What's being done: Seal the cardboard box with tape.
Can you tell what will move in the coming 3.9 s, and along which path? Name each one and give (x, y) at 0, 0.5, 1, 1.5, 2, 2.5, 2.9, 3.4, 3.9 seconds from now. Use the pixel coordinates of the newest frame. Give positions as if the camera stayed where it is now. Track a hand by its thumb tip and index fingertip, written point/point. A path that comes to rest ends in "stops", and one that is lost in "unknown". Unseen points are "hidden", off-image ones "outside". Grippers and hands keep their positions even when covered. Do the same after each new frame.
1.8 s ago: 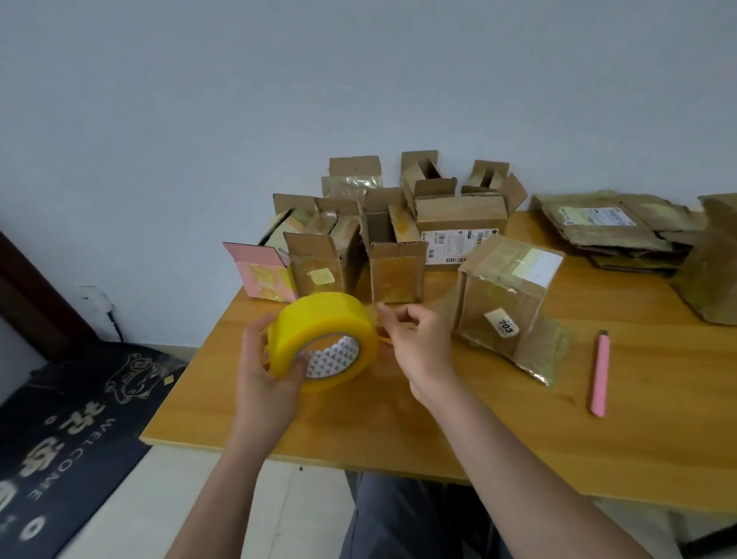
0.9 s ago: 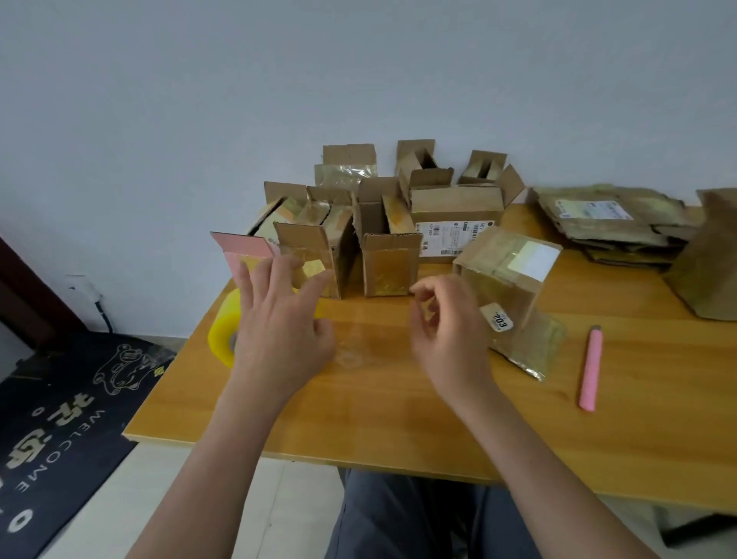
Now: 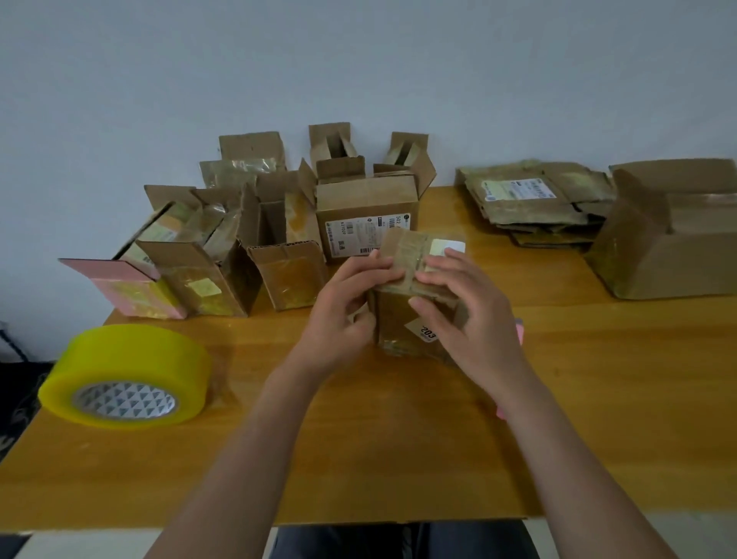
small cardboard box with 203 sticker: (417, 293) (416, 290) (410, 306) (431, 316) (438, 333) (432, 330) (427, 318) (458, 228) (451, 261)
left hand: (368, 307)/(399, 274) (392, 308)/(399, 271) (358, 292)/(352, 282) (412, 294)/(384, 288) (409, 284)/(395, 284) (400, 290)/(385, 284) (389, 281)/(393, 282) (390, 303)/(402, 278) (429, 294)/(434, 303)
right hand: (410, 300)/(416, 273) (412, 312)/(415, 274) (433, 260)/(458, 226) (437, 290)/(484, 267) (452, 285)/(472, 289) (482, 282)/(467, 305) (473, 276)/(463, 311) (500, 306)/(507, 270) (505, 275)/(524, 252)

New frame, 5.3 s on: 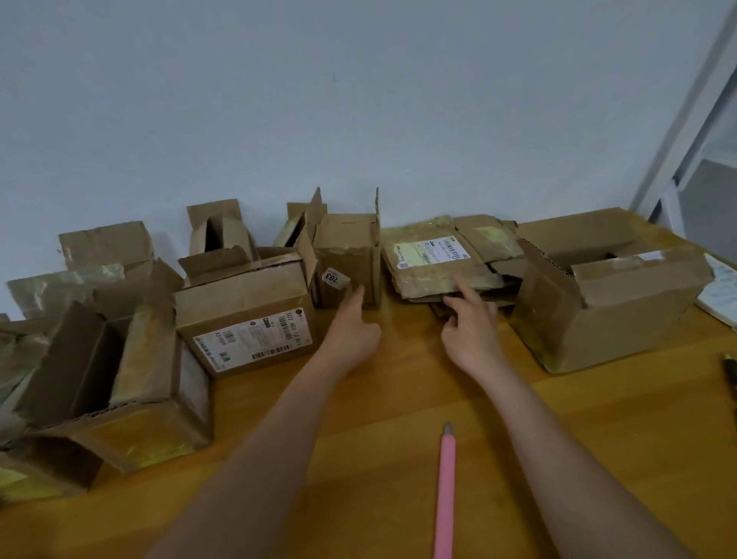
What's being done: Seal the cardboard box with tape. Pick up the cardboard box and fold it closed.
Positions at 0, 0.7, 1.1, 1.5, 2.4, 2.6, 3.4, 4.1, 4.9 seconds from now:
worn cardboard box with white and yellow label: (447, 254) (493, 258) (545, 303) (564, 271) (697, 306) hidden outside outside outside
large open cardboard box: (605, 294) (647, 320) (682, 408) stops
left hand: (368, 330)/(361, 280) (371, 340)/(368, 279) (369, 354)/(363, 288) (383, 344)/(380, 283) (206, 326)/(172, 236) (134, 328)/(103, 244) (232, 377)/(189, 294) outside/(46, 485) (111, 539)/(1, 421)
right hand: (450, 319)/(442, 294) (459, 299)/(464, 246) (460, 319)/(459, 287) (480, 281)/(482, 246) (489, 334)/(473, 300) (487, 355)/(492, 368) (276, 550)/outside (315, 436)/(323, 429) (293, 502)/(325, 348)

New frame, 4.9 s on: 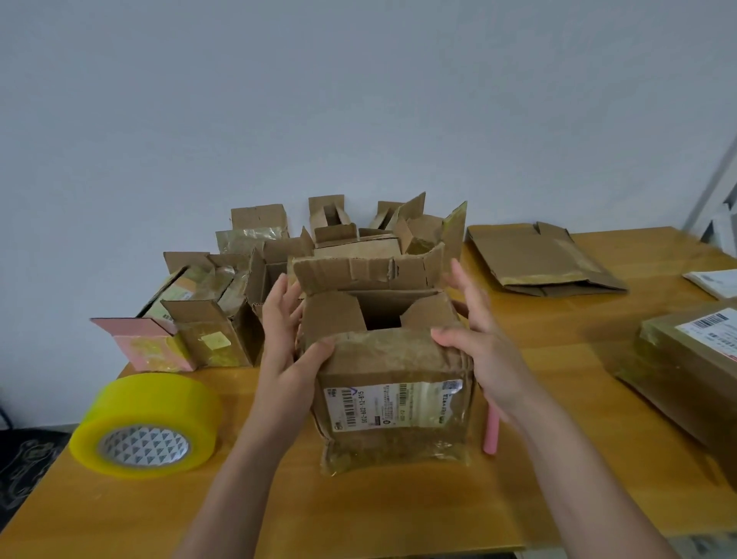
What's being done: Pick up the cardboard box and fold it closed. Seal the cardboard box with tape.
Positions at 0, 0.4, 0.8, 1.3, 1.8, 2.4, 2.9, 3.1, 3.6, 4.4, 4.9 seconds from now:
worn cardboard box with white and yellow label: (386, 367) (386, 376) (382, 386) (414, 376) (393, 375) (409, 440) (396, 412) (395, 407) (385, 411) (381, 411) (390, 401)
left hand: (334, 333)/(290, 271) (328, 340)/(332, 301) (317, 373)/(320, 322) (360, 351)/(356, 305) (334, 367)/(339, 320) (341, 412)/(355, 365) (324, 377)/(349, 362) (318, 374)/(351, 366) (304, 383)/(336, 369) (305, 371)/(310, 331) (110, 446)/(27, 442)
right hand: (424, 328)/(447, 253) (432, 308)/(413, 294) (430, 328)/(417, 313) (462, 325)/(449, 299) (439, 331)/(428, 293) (452, 368)/(438, 338) (439, 344)/(421, 341) (441, 343)/(422, 350) (405, 352)/(394, 323) (432, 347)/(424, 333) (196, 434)/(199, 375)

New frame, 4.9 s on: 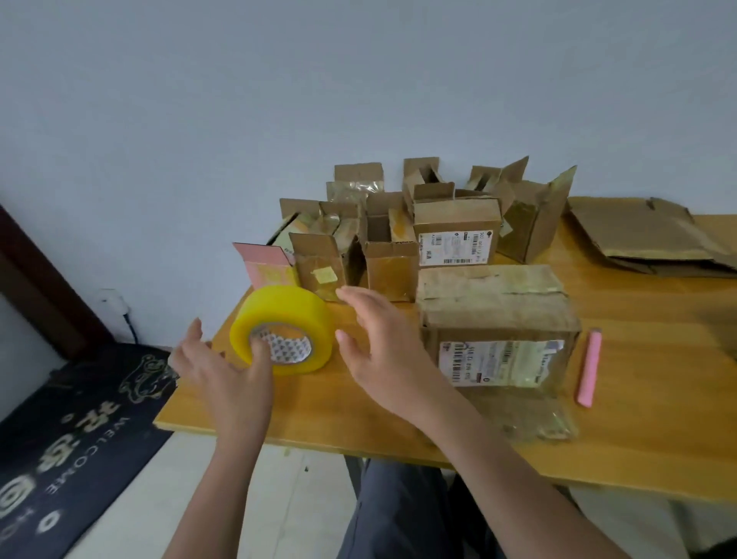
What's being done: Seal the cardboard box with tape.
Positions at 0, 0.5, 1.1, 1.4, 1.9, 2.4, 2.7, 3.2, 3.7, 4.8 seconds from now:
yellow tape roll: (282, 331) (291, 311) (257, 239) (279, 212) (418, 172) (417, 222) (417, 237) (438, 258) (433, 255) (361, 283)
left hand: (258, 336)/(203, 322) (286, 323)/(268, 319) (262, 265)/(244, 251) (288, 244)/(271, 227) (417, 207)/(401, 186) (401, 237)/(366, 214) (401, 236)/(362, 211) (427, 268)/(406, 252) (415, 266)/(407, 265) (362, 302)/(355, 290)
right hand: (334, 329)/(335, 286) (317, 330)/(321, 310) (333, 245)/(333, 228) (372, 243)/(356, 276) (524, 230)/(510, 250) (588, 259)/(573, 277) (571, 274)/(560, 288) (550, 291)/(552, 308) (538, 292)/(520, 283) (506, 298)/(503, 281)

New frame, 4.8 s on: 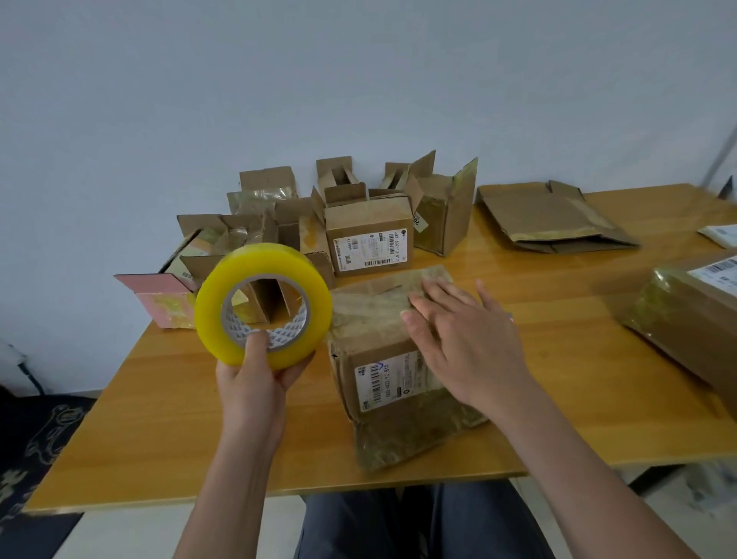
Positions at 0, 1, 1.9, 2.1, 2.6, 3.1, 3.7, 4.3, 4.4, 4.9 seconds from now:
yellow tape roll: (264, 307) (243, 364) (278, 389) (275, 392) (273, 415) (284, 419) (291, 413) (286, 418) (283, 418) (262, 423)
worn cardboard box with white and yellow label: (394, 346) (380, 352) (382, 323) (393, 317) (400, 308) (403, 302) (398, 309) stops
pink utility knife: (501, 370) (501, 370) (501, 370) (501, 370) (501, 370) (501, 370) (501, 356) (530, 296) (465, 303) (381, 349)
left hand: (265, 328)/(259, 314) (233, 388)/(223, 363) (301, 381)/(280, 322) (291, 366)/(286, 331) (331, 349)/(305, 340) (349, 344)/(333, 342) (339, 316)/(333, 331) (321, 322)/(322, 332) (321, 325)/(324, 337) (300, 331)/(310, 350)
right hand: (406, 308)/(411, 284) (342, 365)/(344, 307) (309, 356)/(330, 299) (333, 329)/(345, 303) (363, 316)/(352, 290) (352, 321)/(360, 301) (512, 348)/(487, 325) (479, 286)/(475, 276) (415, 297)/(401, 285) (347, 349)/(343, 353)

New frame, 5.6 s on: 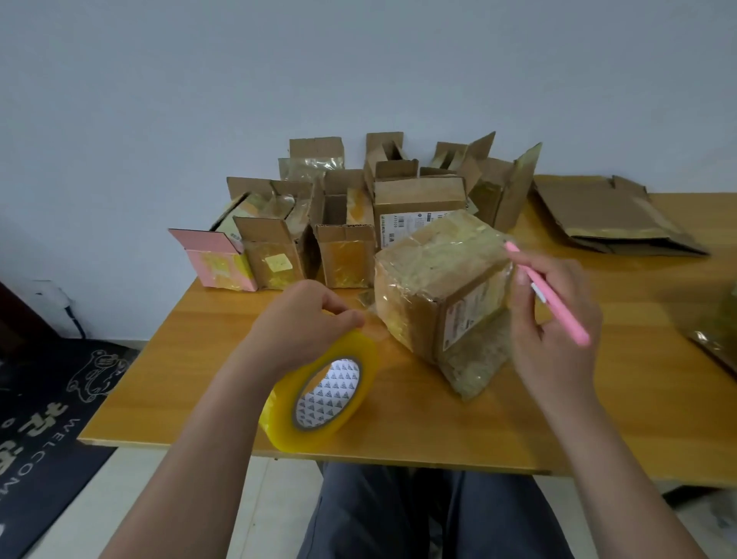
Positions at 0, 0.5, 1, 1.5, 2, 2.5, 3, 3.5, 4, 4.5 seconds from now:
yellow tape roll: (320, 392) (320, 388) (318, 392) (320, 375) (220, 347) (250, 335) (227, 328) stops
pink utility knife: (547, 294) (550, 369) (564, 362) stops
left hand: (370, 309)/(364, 330) (389, 313)/(378, 332) (375, 313)/(379, 325) (306, 364)/(277, 280) (162, 363)/(169, 304) (199, 335)/(230, 277) (279, 294)/(309, 239) (424, 328)/(447, 295) (447, 334)/(446, 307) (411, 320)/(408, 255)
right hand: (516, 277)/(510, 259) (569, 364)/(558, 340) (371, 319)/(370, 327) (362, 303)/(362, 328) (287, 312)/(293, 334) (296, 338)/(307, 320) (362, 314)/(394, 272) (486, 334)/(466, 302) (463, 331)/(469, 317) (456, 334)/(456, 306)

